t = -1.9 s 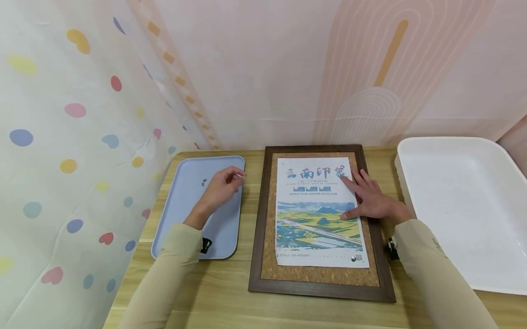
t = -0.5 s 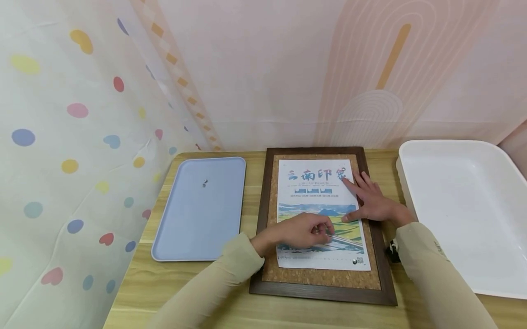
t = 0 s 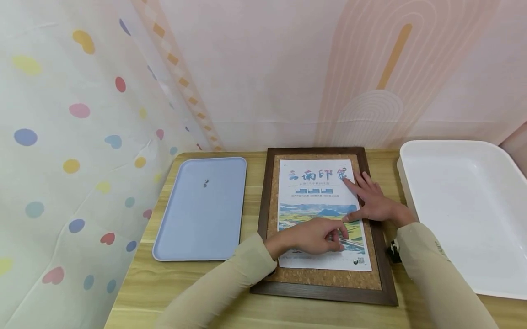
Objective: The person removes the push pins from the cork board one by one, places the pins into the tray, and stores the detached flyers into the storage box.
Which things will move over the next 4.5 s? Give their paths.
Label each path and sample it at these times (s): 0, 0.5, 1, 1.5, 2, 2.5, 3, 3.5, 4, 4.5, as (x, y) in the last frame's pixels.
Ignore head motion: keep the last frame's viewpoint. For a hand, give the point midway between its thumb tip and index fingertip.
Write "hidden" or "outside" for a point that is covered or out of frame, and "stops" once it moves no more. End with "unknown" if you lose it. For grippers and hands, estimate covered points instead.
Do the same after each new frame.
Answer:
left hand: (333, 243) (341, 252) (346, 259) stops

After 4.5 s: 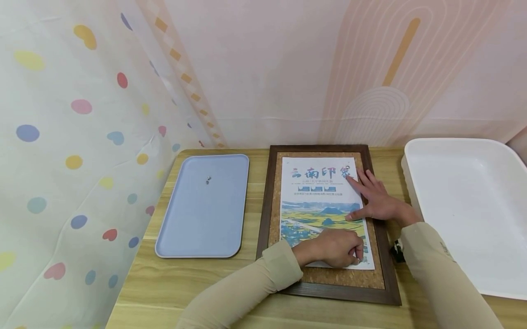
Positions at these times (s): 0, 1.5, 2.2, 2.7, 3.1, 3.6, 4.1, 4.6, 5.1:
left hand: (345, 260) (344, 261) (342, 263) (344, 263) (343, 262) (343, 263) (343, 259) (340, 254) (331, 245)

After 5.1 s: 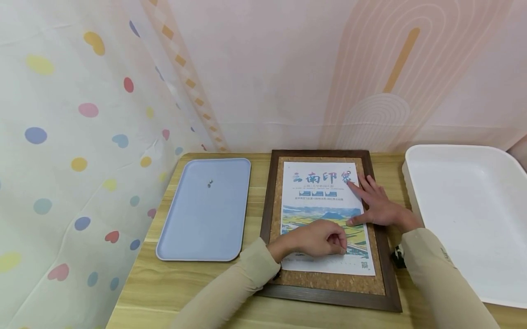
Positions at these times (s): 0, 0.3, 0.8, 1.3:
left hand: (331, 249) (324, 244) (312, 234) (301, 228)

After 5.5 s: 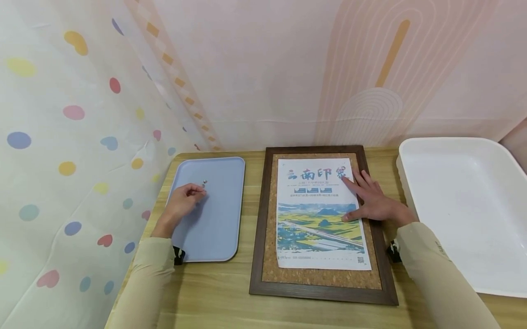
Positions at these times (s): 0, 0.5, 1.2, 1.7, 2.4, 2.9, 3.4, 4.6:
left hand: (194, 193) (190, 193) (190, 193) (191, 193) (191, 193) (191, 193) (192, 188) (223, 176)

